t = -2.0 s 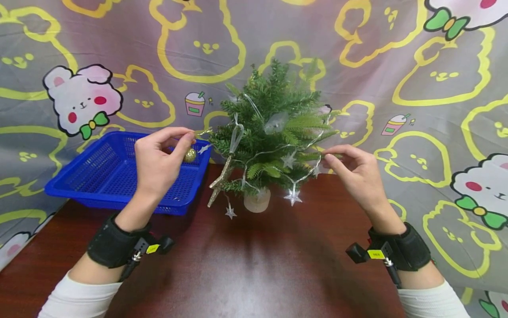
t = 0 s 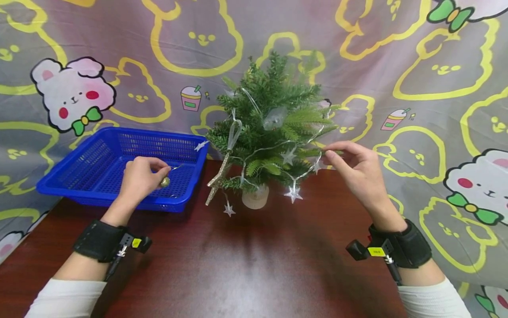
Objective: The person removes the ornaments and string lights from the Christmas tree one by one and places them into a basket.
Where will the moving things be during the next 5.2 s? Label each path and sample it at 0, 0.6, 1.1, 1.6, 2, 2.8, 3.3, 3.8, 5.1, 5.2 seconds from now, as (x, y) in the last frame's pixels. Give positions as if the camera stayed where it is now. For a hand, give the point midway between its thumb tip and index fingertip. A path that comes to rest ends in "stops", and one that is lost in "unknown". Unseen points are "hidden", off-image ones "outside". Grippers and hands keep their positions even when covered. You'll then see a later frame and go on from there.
small gold ball ornament: (165, 182) (165, 191) (166, 193) hidden hidden (179, 196) hidden hidden hidden hidden
left hand: (168, 168) (170, 180) (171, 184) (172, 192) (171, 192) (173, 184) (179, 156) (194, 139) (231, 142) (232, 142)

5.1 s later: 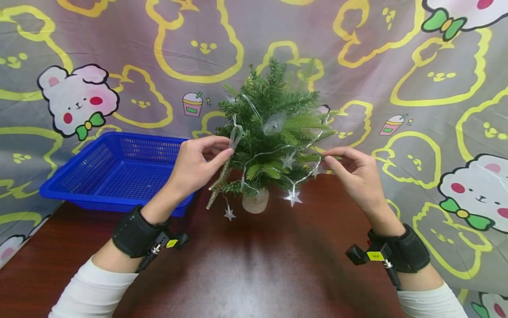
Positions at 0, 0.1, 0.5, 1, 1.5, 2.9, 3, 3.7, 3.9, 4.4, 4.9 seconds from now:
gold glitter star ornament: (218, 184) (218, 184) (218, 184) (220, 184) (219, 185) (209, 181) (209, 181) (210, 178) (209, 178) (206, 178) (201, 177)
left hand: (232, 146) (232, 147) (233, 148) (233, 151) (232, 148) (231, 136) (231, 135) (232, 131) (232, 130) (227, 128) (219, 127)

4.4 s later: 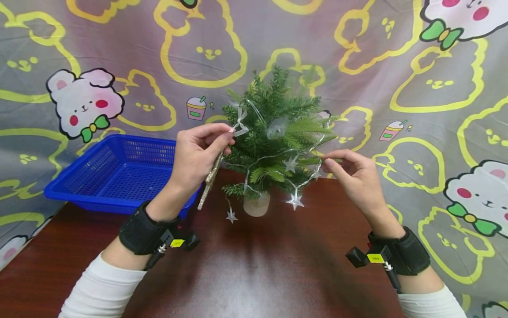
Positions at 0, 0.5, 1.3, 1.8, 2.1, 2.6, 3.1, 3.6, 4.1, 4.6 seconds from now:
gold glitter star ornament: (209, 180) (204, 179) (176, 180) (167, 177) (168, 178) (162, 182) (157, 185) (158, 185) (160, 184) (161, 189)
left hand: (232, 131) (224, 131) (190, 132) (180, 135) (178, 140) (173, 145) (165, 151) (156, 149) (151, 154) (148, 166)

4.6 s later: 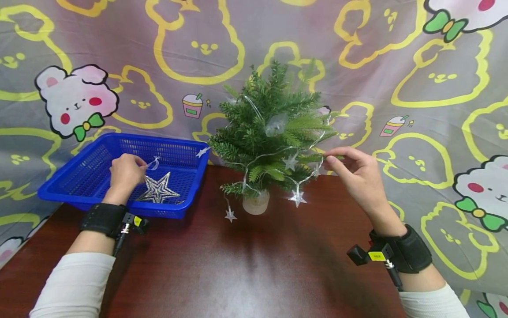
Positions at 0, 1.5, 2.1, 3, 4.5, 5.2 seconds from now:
left hand: (144, 165) (146, 189) (191, 168) (228, 197) (212, 178) (214, 171)
right hand: (327, 156) (327, 157) (327, 156) (327, 159) (327, 162) (338, 147)

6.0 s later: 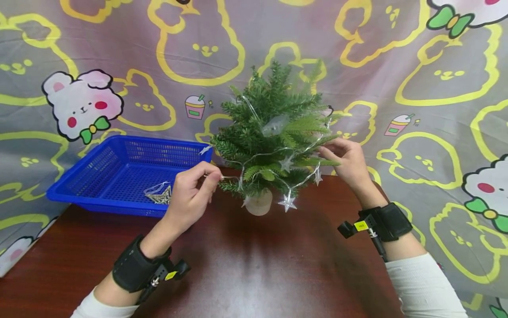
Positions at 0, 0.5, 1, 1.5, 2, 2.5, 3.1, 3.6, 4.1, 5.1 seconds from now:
star string lights: (276, 161) (271, 162) (260, 160) (259, 160) (257, 158) stops
left hand: (221, 176) (213, 158) (203, 151) (195, 154) (198, 145) (201, 142) (193, 142) (206, 147) (210, 167) (201, 139)
right hand: (318, 147) (318, 156) (317, 163) (317, 165) (316, 169) (315, 174) (330, 156) (337, 131) (330, 134) (326, 145)

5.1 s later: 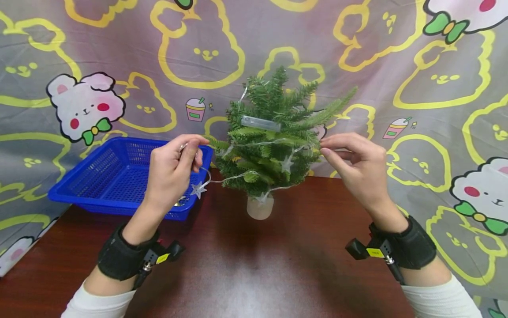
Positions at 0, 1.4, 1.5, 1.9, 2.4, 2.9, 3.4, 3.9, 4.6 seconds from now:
left hand: (202, 141) (219, 167) (219, 163) (218, 158) (221, 173) (221, 169) (214, 163) (206, 169) (210, 166)
right hand: (324, 147) (318, 153) (318, 153) (327, 145) (348, 141) (341, 158) (337, 163) (337, 168) (336, 172)

